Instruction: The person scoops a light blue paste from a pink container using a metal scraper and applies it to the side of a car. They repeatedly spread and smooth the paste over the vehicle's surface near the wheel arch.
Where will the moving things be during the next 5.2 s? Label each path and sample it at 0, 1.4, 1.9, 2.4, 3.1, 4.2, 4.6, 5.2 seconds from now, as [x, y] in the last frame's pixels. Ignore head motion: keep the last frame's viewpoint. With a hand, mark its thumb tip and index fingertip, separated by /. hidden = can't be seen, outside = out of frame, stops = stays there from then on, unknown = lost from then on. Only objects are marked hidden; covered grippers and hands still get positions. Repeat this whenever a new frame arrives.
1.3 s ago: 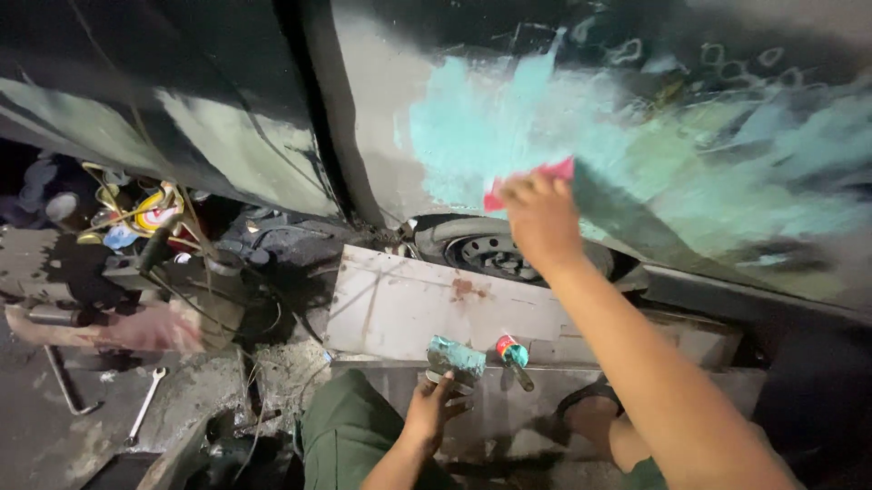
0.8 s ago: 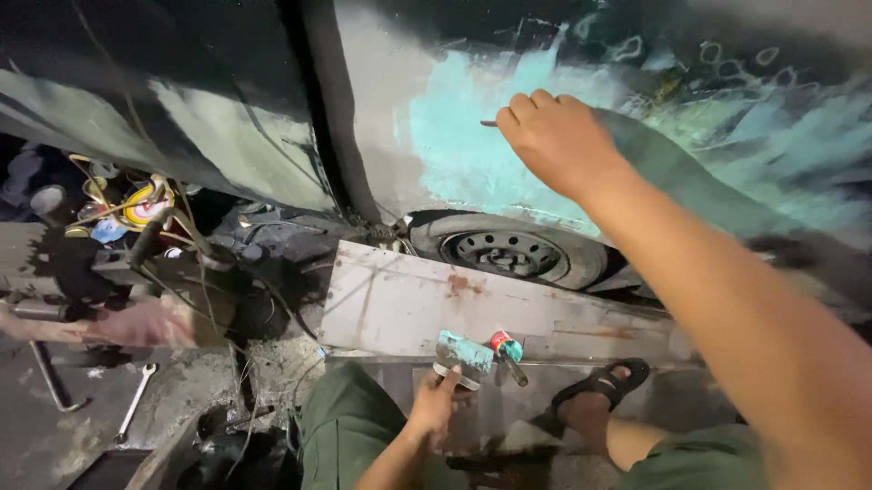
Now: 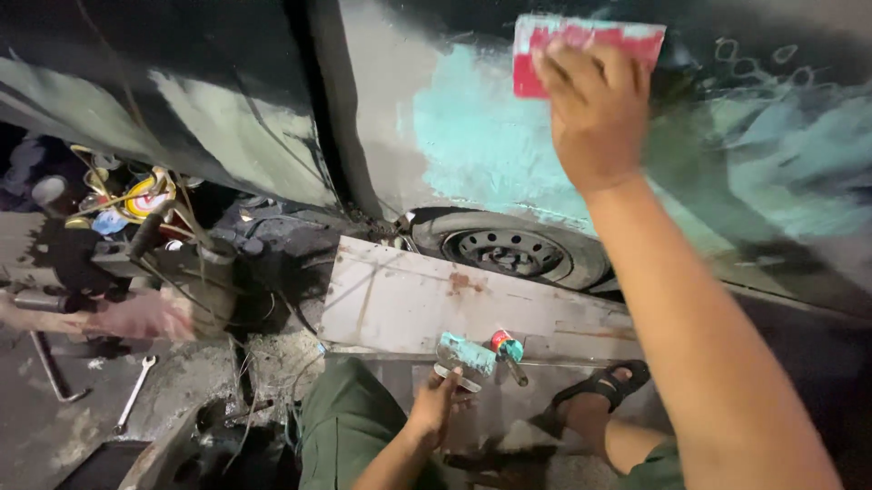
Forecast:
pink plastic spreader: [586, 52] hidden [584, 13] [540, 153] [558, 339] [580, 347] [586, 346] [633, 348]
metal scraper with blue paste: [465, 361] [448, 353] [455, 354] [445, 350] [459, 327] [552, 351] [534, 337] [552, 361]
left hand: [457, 370]/[462, 367] [444, 362]/[447, 370] [449, 361]/[450, 369] [439, 358]/[444, 356] [450, 357]/[454, 364] [538, 387]/[551, 361] [482, 380]/[525, 348] [525, 365]/[525, 358]

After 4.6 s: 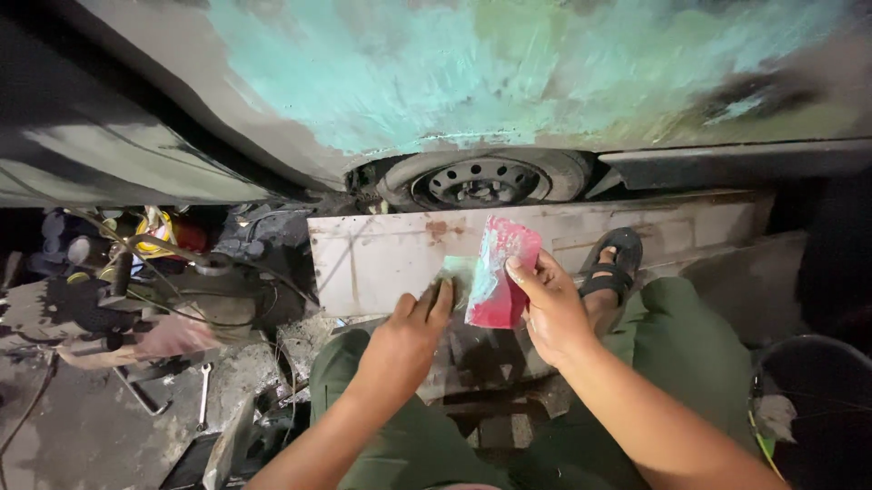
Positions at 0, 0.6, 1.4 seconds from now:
pink plastic spreader: [501, 274] [520, 269] [544, 246]
metal scraper with blue paste: [456, 276] [465, 300] [444, 252]
left hand: [412, 333]/[445, 291] [429, 312]/[439, 303] [425, 289]/[425, 292]
right hand: [510, 265]/[504, 258] [523, 275]/[522, 265] [556, 249]/[552, 245]

